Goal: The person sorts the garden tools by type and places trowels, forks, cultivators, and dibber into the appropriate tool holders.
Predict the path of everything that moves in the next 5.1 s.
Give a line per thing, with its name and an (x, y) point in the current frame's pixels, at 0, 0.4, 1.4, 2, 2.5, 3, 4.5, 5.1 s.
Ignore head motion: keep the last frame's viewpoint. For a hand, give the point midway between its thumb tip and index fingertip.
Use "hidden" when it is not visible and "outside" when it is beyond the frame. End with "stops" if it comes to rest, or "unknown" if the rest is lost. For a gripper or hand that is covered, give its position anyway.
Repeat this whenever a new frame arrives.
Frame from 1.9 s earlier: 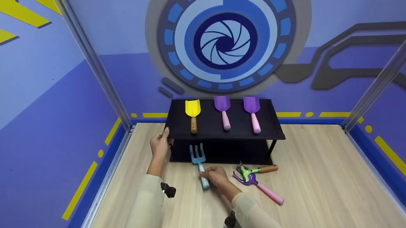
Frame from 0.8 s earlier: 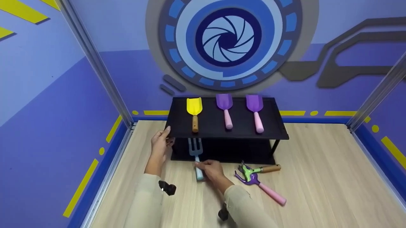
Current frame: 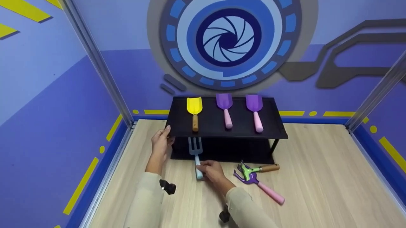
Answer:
light blue garden fork: (197, 158) (198, 156) (198, 155) (198, 154) (197, 152) (197, 150) (195, 145) (195, 143)

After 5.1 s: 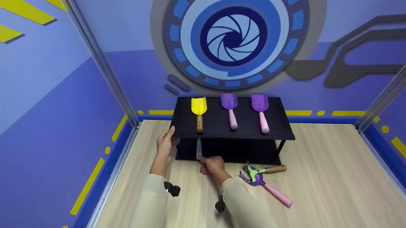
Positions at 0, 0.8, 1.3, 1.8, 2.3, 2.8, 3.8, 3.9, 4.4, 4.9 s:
right hand: (201, 162) (202, 161) (202, 161) (202, 162) (202, 161) (203, 162) (228, 163) (235, 163) (262, 170) (276, 184)

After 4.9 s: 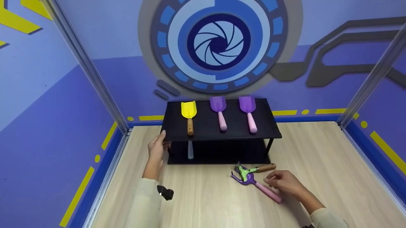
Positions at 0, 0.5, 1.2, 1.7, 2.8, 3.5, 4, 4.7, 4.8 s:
green hand rake with wooden handle: (254, 170) (254, 170) (254, 170) (254, 170) (252, 170) (252, 172) (250, 168) (244, 161) (244, 161)
right hand: (267, 182) (264, 193) (269, 191) (264, 189) (264, 168) (264, 176) (260, 175) (255, 170) (254, 170)

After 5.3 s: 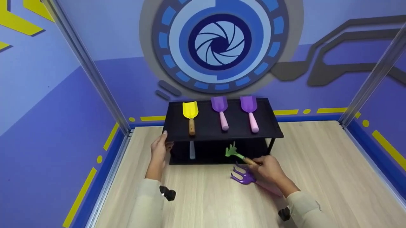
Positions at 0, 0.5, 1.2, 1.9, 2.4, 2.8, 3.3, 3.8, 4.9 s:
green hand rake with wooden handle: (242, 157) (236, 158) (233, 158) (229, 156) (226, 156) (224, 155) (222, 155) (222, 153) (221, 150)
right hand: (252, 168) (246, 168) (241, 166) (236, 166) (230, 165) (228, 165) (223, 166) (226, 163) (225, 163)

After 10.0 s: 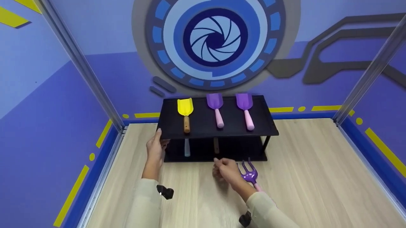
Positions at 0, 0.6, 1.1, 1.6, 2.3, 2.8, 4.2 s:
right hand: (217, 165) (243, 163) (258, 167) (263, 175) (258, 186) (259, 194) (267, 187)

